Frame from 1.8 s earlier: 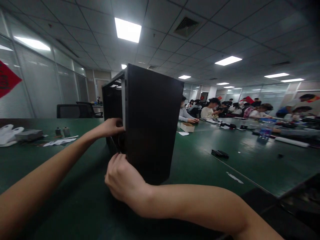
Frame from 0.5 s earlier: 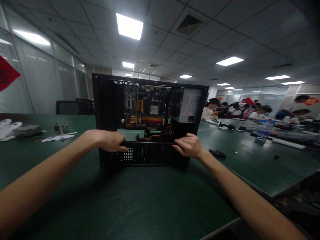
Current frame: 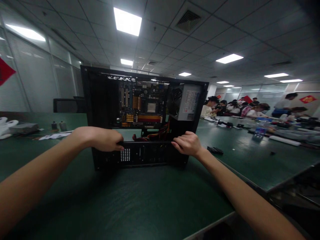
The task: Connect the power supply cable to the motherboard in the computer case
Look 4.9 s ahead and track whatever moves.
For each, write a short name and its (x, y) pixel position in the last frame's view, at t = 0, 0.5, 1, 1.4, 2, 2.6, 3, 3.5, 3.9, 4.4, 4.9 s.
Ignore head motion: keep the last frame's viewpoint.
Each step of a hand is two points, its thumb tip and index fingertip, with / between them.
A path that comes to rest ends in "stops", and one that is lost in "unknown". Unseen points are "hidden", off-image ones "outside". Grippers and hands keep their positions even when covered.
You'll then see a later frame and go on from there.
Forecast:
multicolored power supply cable with black connector: (142, 138) (140, 131) (144, 116) (153, 116) (152, 110) (153, 110) (153, 106) (152, 109) (150, 109) (148, 110) (149, 104)
right hand: (172, 141)/(175, 143) (139, 137)/(143, 134) (138, 116)/(143, 123) (156, 111)/(159, 115) (155, 115)/(162, 121) (154, 118)/(161, 123) (150, 114)/(155, 120) (150, 117)/(153, 119) (149, 120)/(150, 122) (147, 116)/(153, 122) (149, 113)/(150, 116)

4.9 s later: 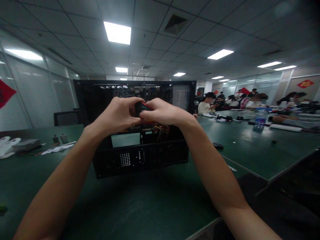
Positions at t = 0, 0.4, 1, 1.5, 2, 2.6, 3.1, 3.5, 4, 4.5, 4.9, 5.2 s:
multicolored power supply cable with black connector: (142, 109) (143, 107) (146, 109) (144, 109) (148, 97) (152, 98) (149, 106) (145, 110) (146, 128) (147, 133) stops
left hand: (142, 120)/(147, 106) (145, 120)/(149, 103) (148, 123)/(152, 103) (147, 121)/(150, 104) (142, 108)/(144, 86) (142, 102)/(145, 95) (142, 108)/(144, 102) (138, 108)/(140, 104) (143, 124)/(146, 124) (144, 131)/(144, 134) stops
right hand: (141, 117)/(143, 120) (142, 114)/(148, 116) (144, 118)/(145, 120) (143, 118)/(142, 119) (138, 107)/(141, 107) (135, 95)/(138, 95) (145, 95)/(143, 92) (149, 100)/(141, 98) (152, 122)/(148, 122) (153, 132)/(151, 132) (153, 133)/(150, 132) (150, 132)/(148, 131)

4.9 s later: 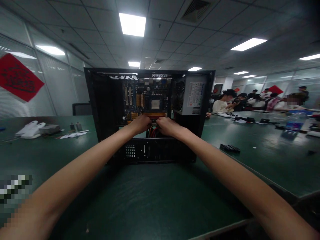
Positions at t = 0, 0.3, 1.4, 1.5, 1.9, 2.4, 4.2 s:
black computer case: (150, 117) (150, 117) (150, 117) (150, 117) (150, 117) (150, 117) (132, 118)
multicolored power supply cable with black connector: (153, 128) (151, 127) (151, 128) (151, 128) (153, 128) (153, 129) (134, 129)
left hand: (149, 125)/(151, 128) (150, 125)/(151, 126) (150, 125)/(152, 126) (150, 124)/(152, 126) (150, 124)/(151, 127) (150, 124)/(151, 127) (123, 117)/(120, 126)

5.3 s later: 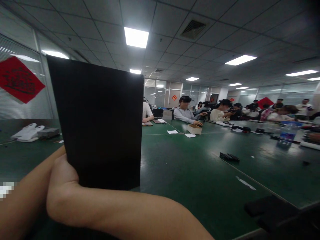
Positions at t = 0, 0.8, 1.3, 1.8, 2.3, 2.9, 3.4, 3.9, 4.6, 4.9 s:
multicolored power supply cable with black connector: (139, 135) (139, 135) (139, 135) (139, 135) (139, 135) (136, 135) (129, 123) (143, 118) (134, 114) (131, 114)

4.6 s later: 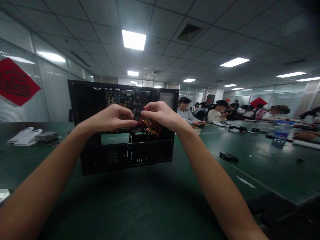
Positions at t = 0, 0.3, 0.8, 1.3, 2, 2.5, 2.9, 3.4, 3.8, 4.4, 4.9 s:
multicolored power supply cable with black connector: (141, 118) (141, 117) (141, 117) (140, 117) (138, 115) (139, 121) (140, 132) (138, 128) (137, 131) (137, 134) (136, 134)
left hand: (137, 125)/(132, 127) (139, 122)/(135, 123) (138, 118)/(136, 115) (135, 119)/(133, 117) (134, 124)/(138, 109) (135, 127)/(138, 113) (135, 129)/(138, 120) (135, 126)/(138, 125) (133, 130)/(135, 133) (131, 132)/(134, 134) (131, 132)/(133, 134)
right hand: (139, 113)/(141, 116) (140, 114)/(142, 117) (139, 114)/(141, 119) (139, 117)/(141, 121) (137, 123)/(140, 125) (143, 117)/(141, 121) (139, 129)/(134, 131) (140, 124)/(136, 124) (145, 127)/(142, 127) (143, 131)/(141, 129) (142, 131)/(139, 130)

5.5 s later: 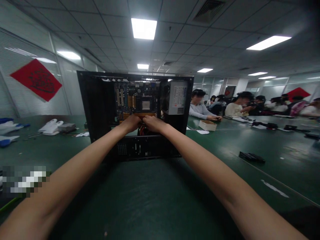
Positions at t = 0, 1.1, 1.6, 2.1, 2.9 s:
multicolored power supply cable with black connector: (142, 127) (143, 126) (145, 127) (145, 126) (148, 130)
left hand: (140, 124)/(142, 126) (140, 124)/(141, 126) (141, 124)/(143, 127) (141, 124)/(142, 127) (144, 125)/(140, 133)
right hand: (146, 124)/(143, 123) (147, 124)/(144, 123) (152, 125)/(149, 125) unknown

